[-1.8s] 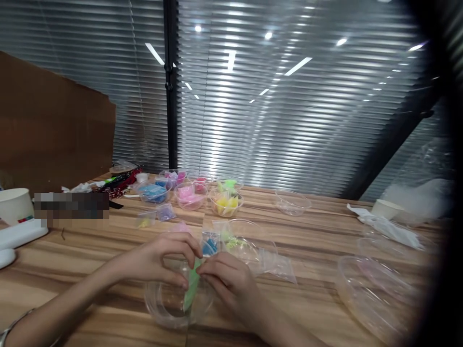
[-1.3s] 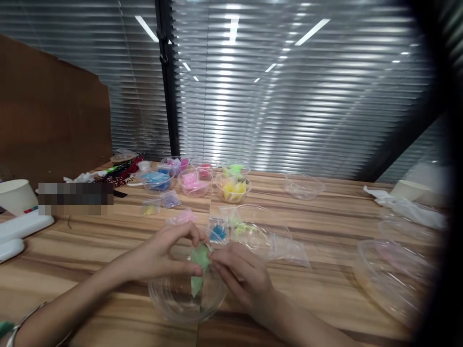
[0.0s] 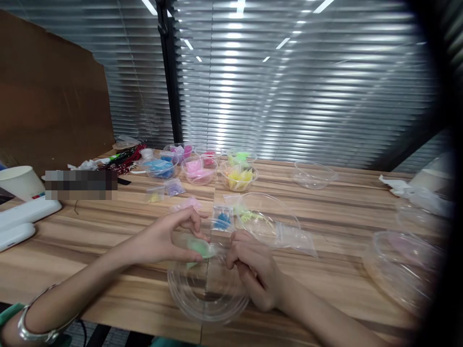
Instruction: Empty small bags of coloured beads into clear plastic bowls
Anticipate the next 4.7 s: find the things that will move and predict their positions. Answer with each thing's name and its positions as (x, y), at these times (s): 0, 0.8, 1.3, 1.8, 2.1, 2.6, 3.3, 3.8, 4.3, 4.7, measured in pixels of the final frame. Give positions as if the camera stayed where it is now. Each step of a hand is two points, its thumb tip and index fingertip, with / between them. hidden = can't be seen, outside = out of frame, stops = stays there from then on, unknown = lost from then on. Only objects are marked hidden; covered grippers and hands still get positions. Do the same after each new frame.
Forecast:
small bag of green beads: (200, 250) (197, 261) (209, 258) (212, 257) (216, 260) (214, 258) (214, 254) (216, 259) (216, 259) (216, 253)
left hand: (201, 257)/(197, 234) (209, 277)/(212, 233) (208, 245)/(207, 242) (208, 251)/(207, 245) (208, 254)/(210, 246) (209, 250)/(215, 246) (210, 246)/(214, 242) (211, 247)/(213, 250) (211, 248)/(216, 243) (206, 242)/(208, 236)
right hand: (238, 268)/(233, 275) (214, 284)/(203, 254) (227, 247)/(220, 245) (226, 251)/(216, 248) (230, 255)/(210, 248) (231, 252)/(214, 256) (228, 247)/(219, 246) (228, 248)/(225, 247) (228, 252)/(230, 259) (229, 244)/(229, 238)

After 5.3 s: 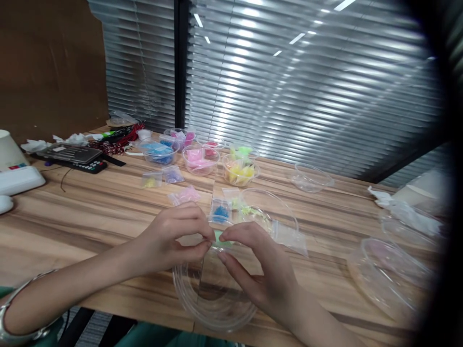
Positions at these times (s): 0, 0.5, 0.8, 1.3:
small bag of green beads: (219, 240) (220, 247) (217, 248) (217, 263)
left hand: (209, 239)/(213, 248) (213, 245)/(214, 247) (217, 251)/(211, 252) (212, 267)/(211, 264)
right hand: (226, 253)/(222, 246) (233, 253)/(227, 256) (226, 255)/(221, 258) (228, 271)/(224, 270)

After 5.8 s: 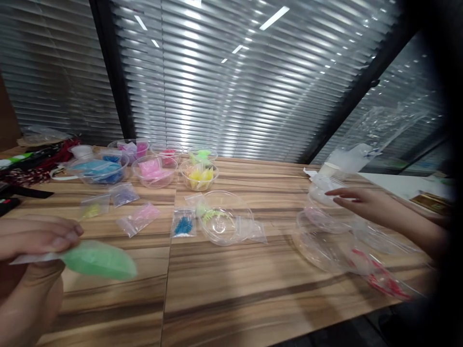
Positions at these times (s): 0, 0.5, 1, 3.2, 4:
small bag of green beads: hidden (115, 252) (41, 227) (201, 271) (203, 149)
clear bowl with yellow-green beads: (224, 218) (224, 218) (152, 267) (23, 261) hidden

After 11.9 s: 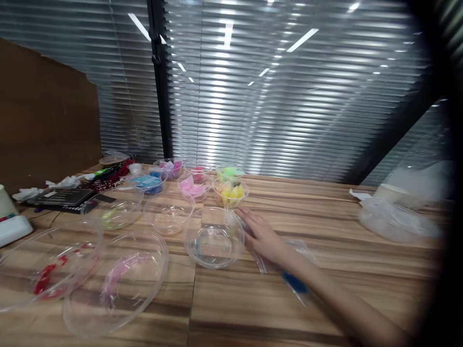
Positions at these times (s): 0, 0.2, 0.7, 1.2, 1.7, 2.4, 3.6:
small bag of yellow beads: hidden hidden (267, 244) (269, 257) stops
right hand: (240, 230)/(235, 212) (246, 240)/(242, 222) (278, 252)/(267, 232) (298, 231)/(295, 222) (312, 227)/(310, 217) (311, 226)/(307, 219) (360, 224)/(345, 218)

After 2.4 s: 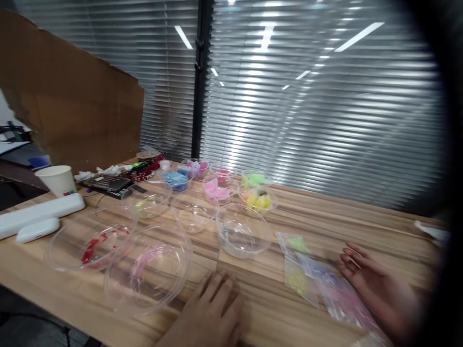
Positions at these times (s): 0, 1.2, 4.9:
empty small clear zip bag: (370, 291) (370, 291) (148, 119)
left hand: (238, 321)/(240, 297) (235, 318)/(240, 296) (152, 127)/(149, 122)
right hand: (354, 255)/(348, 245) (428, 267)/(404, 254) unknown

